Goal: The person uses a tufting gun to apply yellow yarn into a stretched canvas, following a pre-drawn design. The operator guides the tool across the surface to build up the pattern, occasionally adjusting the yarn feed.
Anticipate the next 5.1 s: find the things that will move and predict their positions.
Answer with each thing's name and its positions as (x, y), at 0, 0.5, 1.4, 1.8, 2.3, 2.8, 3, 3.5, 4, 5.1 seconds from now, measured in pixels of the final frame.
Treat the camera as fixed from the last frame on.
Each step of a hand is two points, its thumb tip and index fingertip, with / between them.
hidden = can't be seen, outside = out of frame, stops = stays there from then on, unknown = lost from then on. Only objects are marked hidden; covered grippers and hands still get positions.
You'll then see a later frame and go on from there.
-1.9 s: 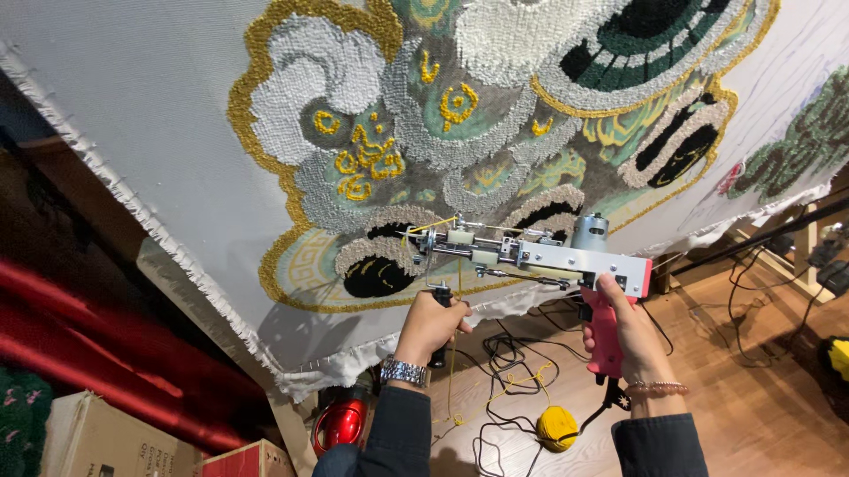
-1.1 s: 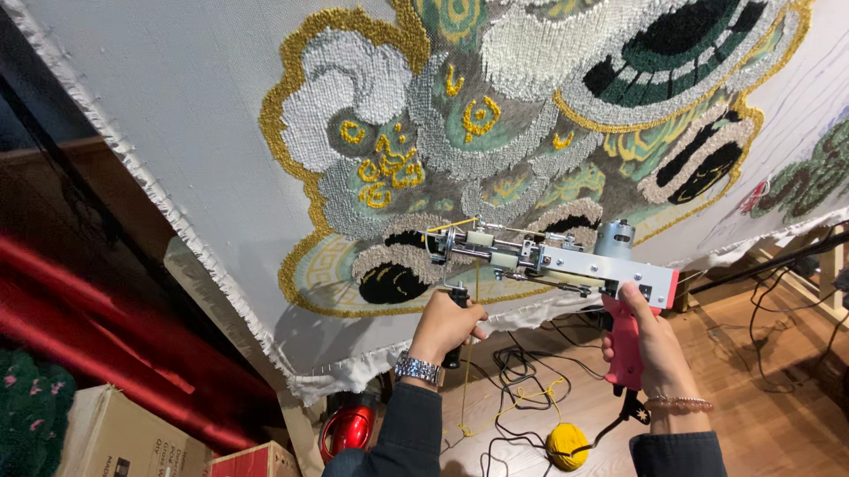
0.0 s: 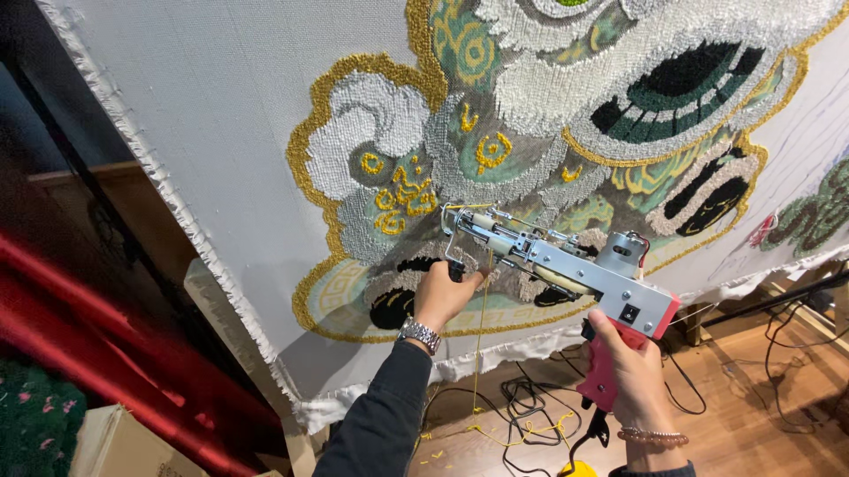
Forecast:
pink and silver tufting gun: (577, 273) (572, 266) (532, 254) (534, 254) (534, 254) (539, 250) (562, 252) (597, 271) (603, 276) (581, 276)
left hand: (484, 274)/(461, 288) (485, 267)/(457, 283) (453, 241)/(439, 257) (452, 237)/(435, 248) (444, 239)/(428, 245) (452, 238)/(434, 247) (481, 244)/(478, 229) (510, 256)/(506, 242) (516, 262)/(513, 269) (492, 278)/(496, 284)
right hand: (596, 317)/(598, 325) (590, 311)/(593, 319) (528, 302)/(533, 310) (526, 300)/(530, 313) (531, 297)/(525, 309) (543, 294)/(521, 300) (573, 302)/(544, 307) (615, 333)/(581, 331) (622, 345)/(587, 334) (598, 336)/(568, 333)

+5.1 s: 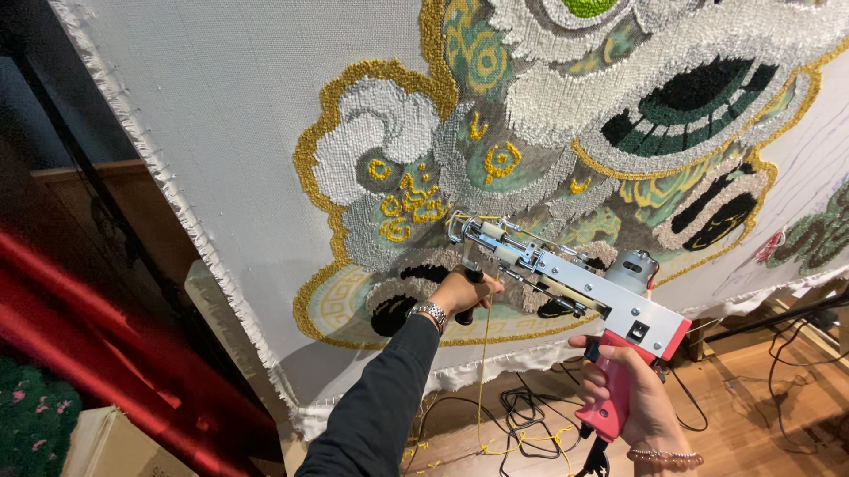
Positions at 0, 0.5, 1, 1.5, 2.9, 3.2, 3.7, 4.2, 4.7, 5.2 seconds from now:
pink and silver tufting gun: (588, 286) (579, 273) (546, 266) (545, 268) (583, 265) (612, 279) (621, 287) (632, 293) (631, 301) (615, 302)
left hand: (497, 286)/(501, 291) (497, 276)/(496, 282) (488, 255)/(490, 260) (478, 251)/(480, 249) (499, 253)/(495, 241) (524, 267)/(521, 261) (533, 270)/(521, 261) (443, 209)/(434, 189) (444, 192)/(434, 184) (463, 263)/(448, 233)
right hand: (605, 348)/(574, 344) (597, 332)/(569, 329) (560, 328)/(550, 316) (559, 328)/(552, 322) (601, 326)/(568, 314) (634, 348)/(598, 333) (638, 363)/(603, 347) (640, 373)/(619, 355) (639, 386)/(605, 361) (636, 380)/(601, 360)

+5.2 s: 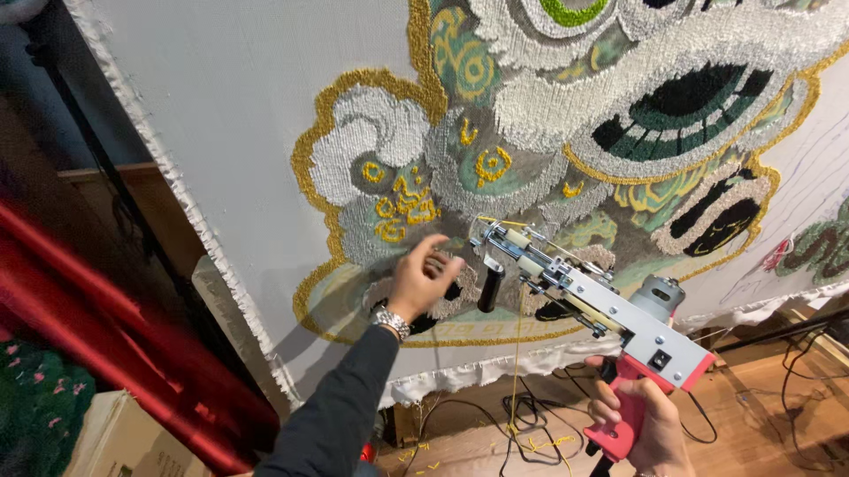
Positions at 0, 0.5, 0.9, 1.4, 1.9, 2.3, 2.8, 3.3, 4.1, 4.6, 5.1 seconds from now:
pink and silver tufting gun: (608, 306) (586, 315) (577, 292) (572, 285) (575, 305) (594, 325) (576, 324) (560, 300) (536, 289) (510, 291) (506, 301)
left hand: (457, 266)/(444, 237) (491, 302)/(492, 283) (492, 299)/(483, 283) (492, 317)/(485, 332) (488, 343)/(489, 355) (496, 356)/(491, 368) (484, 324)/(471, 349) (469, 301)/(449, 308) (455, 289)/(439, 307) (434, 284)/(419, 288) (410, 276)/(398, 269)
right hand: (626, 384)/(593, 364) (617, 390)/(580, 374) (619, 352)/(590, 348) (596, 316)/(601, 322) (606, 339)/(608, 346) (625, 362)/(627, 367) (594, 361)/(600, 370) (573, 337)/(579, 350) (550, 326)/(554, 333) (506, 332)/(515, 336) (490, 345)/(489, 346)

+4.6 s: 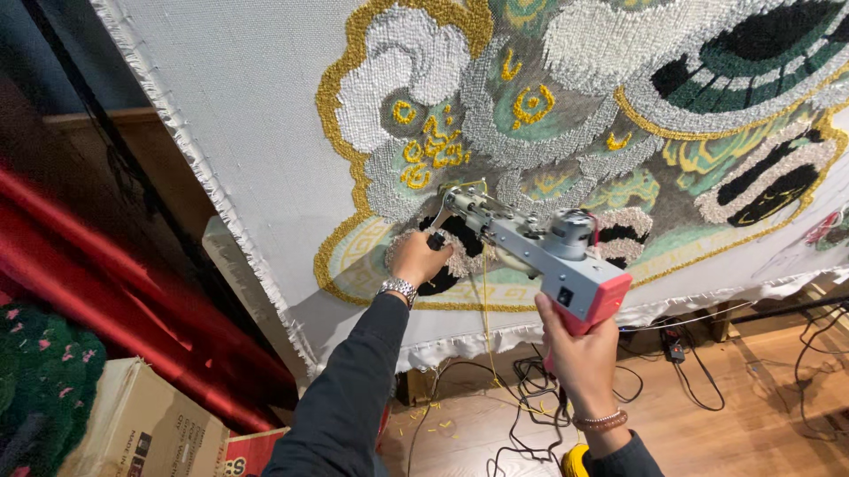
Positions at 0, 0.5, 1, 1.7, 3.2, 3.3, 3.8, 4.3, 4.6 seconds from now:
pink and silver tufting gun: (540, 258) (534, 268) (534, 267) (549, 262) (578, 263) (575, 262) (588, 273) (594, 288) (599, 299)
left hand: (455, 248)/(437, 251) (429, 239)/(416, 230) (434, 239)/(418, 231) (471, 244)/(458, 247) (489, 270)/(490, 276) (492, 266)/(490, 272) (493, 285)/(493, 290) (500, 275)/(504, 278) (506, 285)/(494, 295)
right hand: (541, 301)/(548, 305) (520, 313)/(517, 314) (523, 312)/(523, 318) (553, 316)/(550, 305) (596, 314)/(569, 318) (592, 314)/(567, 317) (609, 328)/(582, 329) (686, 309)/(648, 287) (581, 235)/(580, 216)

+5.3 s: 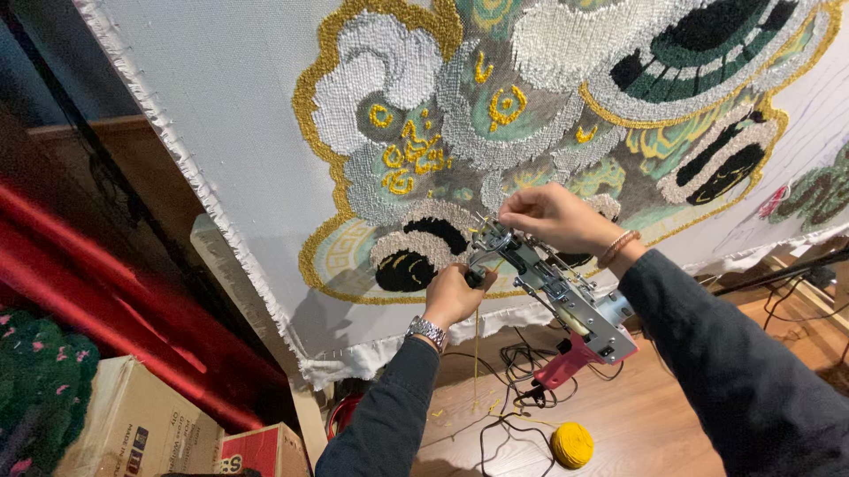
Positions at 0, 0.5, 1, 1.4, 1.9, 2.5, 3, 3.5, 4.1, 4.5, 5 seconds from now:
pink and silver tufting gun: (561, 297) (565, 303) (571, 307) (568, 308) (571, 275) (567, 263) (554, 257) (544, 252) (505, 259) stops
left hand: (498, 276)/(478, 282) (503, 281)/(480, 286) (509, 284)/(489, 284) (504, 283)/(489, 284) (482, 276)/(486, 274) (470, 263)/(460, 276) (464, 261)/(450, 274) (455, 253)/(441, 263) (420, 237)/(399, 239) (417, 232)/(395, 227) (421, 231)/(397, 226)
right hand: (505, 222)/(503, 224) (525, 215)/(521, 219) (540, 209)/(533, 214) (571, 213)/(563, 198) (668, 300)/(610, 303) (577, 307)/(572, 313) (568, 299)/(559, 308) (552, 292)/(545, 302) (495, 303)/(497, 306) stops

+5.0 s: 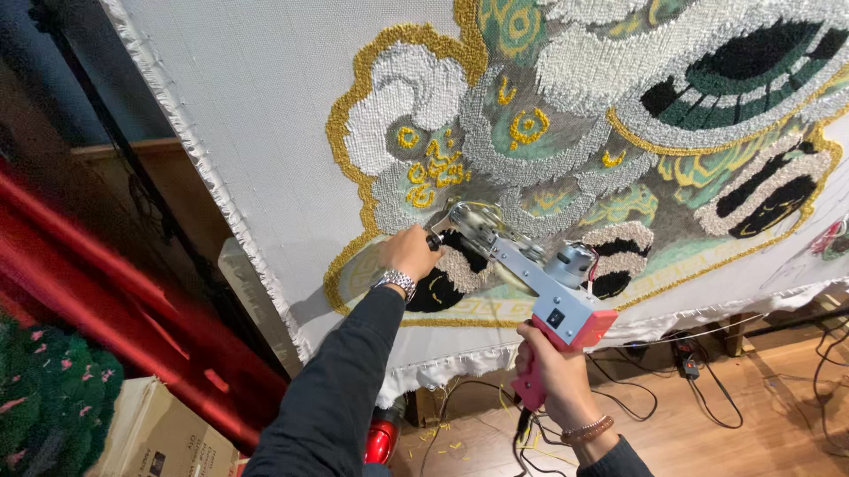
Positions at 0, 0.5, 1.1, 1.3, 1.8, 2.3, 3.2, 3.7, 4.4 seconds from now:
pink and silver tufting gun: (535, 278) (535, 282) (589, 298) (600, 300) (580, 303) (577, 297) (571, 285) (541, 270) (541, 270)
left hand: (444, 250)/(420, 244) (455, 250)/(437, 254) (507, 278)/(510, 277) (513, 274)/(514, 276) (494, 289)/(495, 295) (486, 291)/(482, 297) (492, 281)/(486, 287) (448, 258)/(425, 252) (426, 238)/(421, 237)
right hand: (520, 327)/(524, 330) (532, 334)/(529, 334) (599, 359)/(582, 347) (605, 363)/(587, 349) (586, 365)/(567, 352) (584, 361)/(563, 349) (579, 348)/(561, 336) (540, 325)/(534, 319) (530, 329)/(523, 322)

